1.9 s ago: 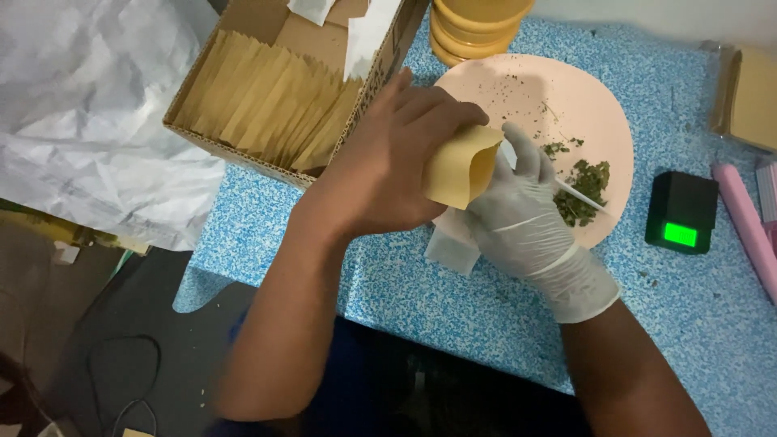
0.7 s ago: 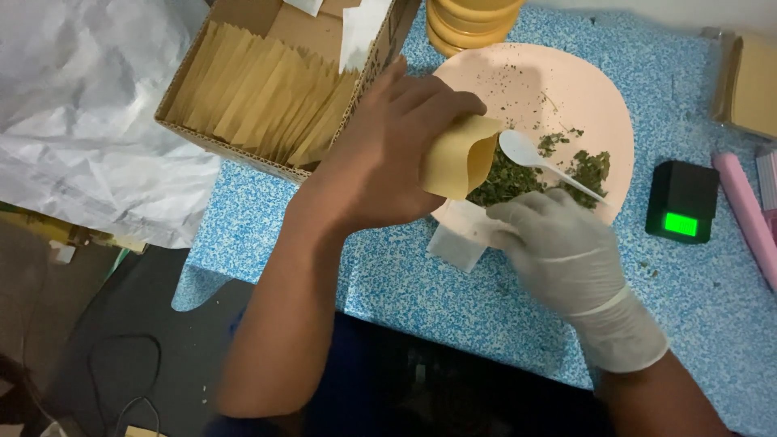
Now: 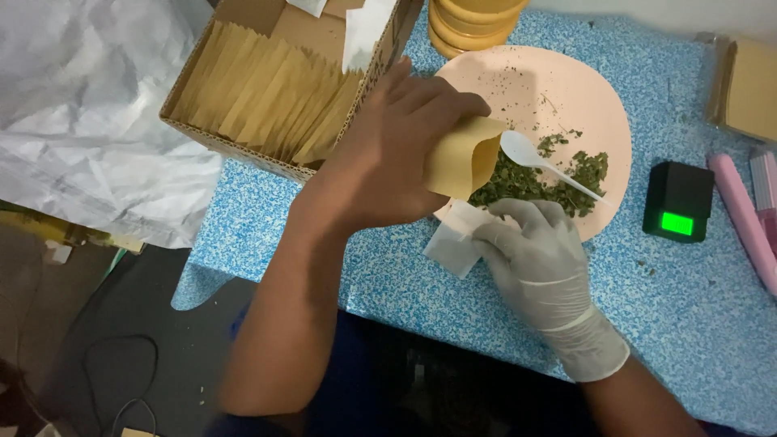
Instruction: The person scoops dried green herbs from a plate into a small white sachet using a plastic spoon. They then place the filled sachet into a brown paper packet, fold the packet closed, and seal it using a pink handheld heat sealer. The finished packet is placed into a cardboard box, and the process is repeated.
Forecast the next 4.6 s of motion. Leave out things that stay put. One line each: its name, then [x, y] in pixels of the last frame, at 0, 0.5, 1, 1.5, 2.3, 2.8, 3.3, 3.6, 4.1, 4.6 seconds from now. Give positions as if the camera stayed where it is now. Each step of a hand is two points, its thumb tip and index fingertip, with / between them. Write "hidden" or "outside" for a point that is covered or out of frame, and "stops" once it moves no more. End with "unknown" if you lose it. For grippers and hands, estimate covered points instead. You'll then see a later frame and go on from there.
brown paper packet: [458, 158] [462, 161] [464, 163] [484, 166] [503, 169] [505, 170] [503, 168] [501, 169] [502, 169] [507, 174]
small white sachet: [460, 238] [456, 239] [461, 239] [588, 196] [580, 166] [578, 164] [577, 162] [576, 161] [573, 167] [560, 181]
left hand: [453, 186]/[483, 114] [455, 188]/[487, 119] [466, 188]/[490, 123] [476, 199]/[503, 128] [505, 195]/[511, 127] [514, 197]/[509, 126] [506, 199]/[503, 126] [504, 200]/[502, 122] [506, 196]/[505, 122] [495, 204]/[509, 128]
right hand: [479, 237]/[483, 232] [473, 238]/[481, 212] [480, 239]/[476, 206] [607, 197]/[618, 185] [591, 167]/[598, 149] [594, 162]/[604, 153] [590, 163]/[597, 154] [582, 164]/[597, 155] [579, 159]/[587, 152] [545, 176]/[565, 156]

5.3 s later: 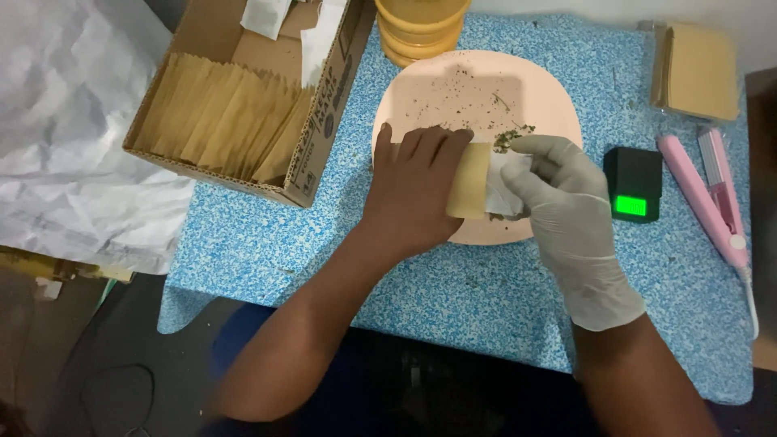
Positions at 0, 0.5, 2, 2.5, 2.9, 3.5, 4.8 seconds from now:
brown paper packet: [465, 181] [469, 187] [464, 216] [466, 230] [466, 232] [478, 214] [450, 189]
small white sachet: [500, 183] [501, 188] [503, 239] [497, 257] [496, 258] [513, 249] hidden
left hand: [449, 202]/[468, 135] [449, 218]/[475, 144] [469, 254]/[510, 179] [467, 261]/[512, 202] [458, 257]/[513, 199] [447, 226]/[496, 172] [423, 141]/[436, 115]
right hand: [500, 168]/[511, 147] [489, 180]/[502, 152] [496, 219]/[486, 211] [484, 238]/[481, 232] [483, 238]/[489, 231] [493, 209]/[501, 215] [472, 186]/[471, 170]

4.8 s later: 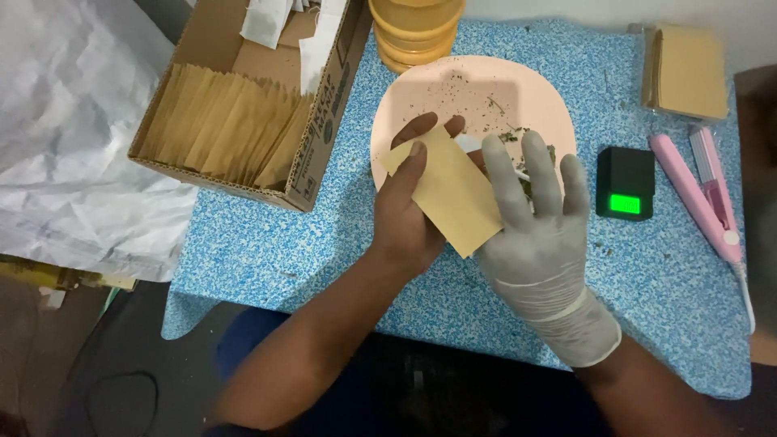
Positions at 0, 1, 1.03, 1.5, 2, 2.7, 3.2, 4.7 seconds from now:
brown paper packet: [447, 191] [448, 188] [449, 189] [447, 191] [449, 190] [448, 192] [444, 188] [493, 158]
left hand: [420, 144]/[432, 119] [413, 139]/[434, 122] [415, 140]/[436, 123] [411, 142]/[436, 126] [411, 140]/[436, 127] [408, 141]/[437, 123] [410, 140]/[433, 119] [449, 161]/[429, 123]
right hand: [469, 187]/[467, 172] [469, 206]/[466, 182] [470, 205]/[466, 178] [453, 211]/[459, 189] [458, 215]/[460, 183] [450, 218]/[456, 184] [478, 208]/[468, 184] [545, 181]/[568, 137]

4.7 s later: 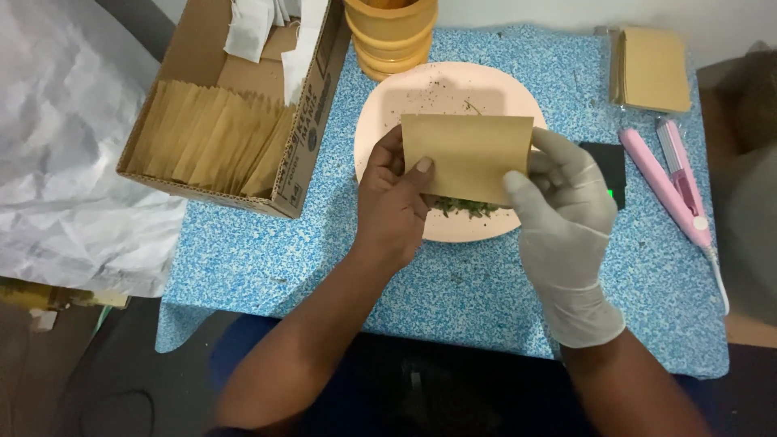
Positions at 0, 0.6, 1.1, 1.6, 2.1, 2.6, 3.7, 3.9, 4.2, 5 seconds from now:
brown paper packet: [466, 158] [469, 195] [468, 193] [464, 196] [489, 196] [504, 204] [525, 219] stops
pink handheld heat sealer: [670, 186] [670, 186] [670, 186] [670, 186] [663, 170] [697, 156] [569, 208] stops
left hand: [426, 163]/[406, 127] [464, 191]/[460, 173] [455, 171]/[453, 165] [458, 172]/[456, 161] [484, 172]/[484, 166] [501, 182]/[497, 178] [516, 201]/[515, 192] [515, 203]/[516, 186] stops
right hand: [514, 176]/[533, 134] [502, 171]/[521, 126] [493, 174]/[518, 131] [634, 149]/[626, 136] [648, 188]/[669, 183] [693, 183]/[718, 182] [569, 230]/[579, 183] stops

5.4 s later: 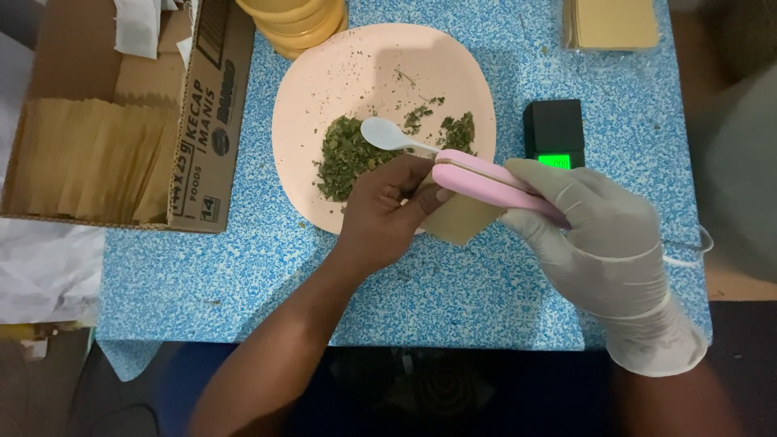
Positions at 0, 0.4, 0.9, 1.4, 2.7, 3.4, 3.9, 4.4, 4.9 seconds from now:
brown paper packet: [459, 208] [460, 208] [465, 187] [482, 160] [479, 151] [467, 155] [464, 158] [459, 164] [459, 163]
pink handheld heat sealer: [505, 189] [504, 188] [523, 182] [546, 156] [540, 152] [527, 153] [523, 151] [513, 154] [511, 153]
left hand: [443, 188]/[450, 168] [445, 188]/[449, 168] [431, 178]/[430, 152] [355, 175]/[359, 159] [345, 182]/[351, 175] [430, 165]/[437, 118] [449, 151]/[451, 127] [444, 157]/[448, 139] [447, 159]/[451, 141]
right hand: [506, 212]/[515, 163] [501, 206]/[513, 165] [526, 198]/[536, 161] [544, 171]/[563, 134] [539, 166]/[563, 130] [525, 165]/[543, 133] [526, 167]/[539, 134] [519, 173]/[532, 138] [515, 174]/[528, 138]

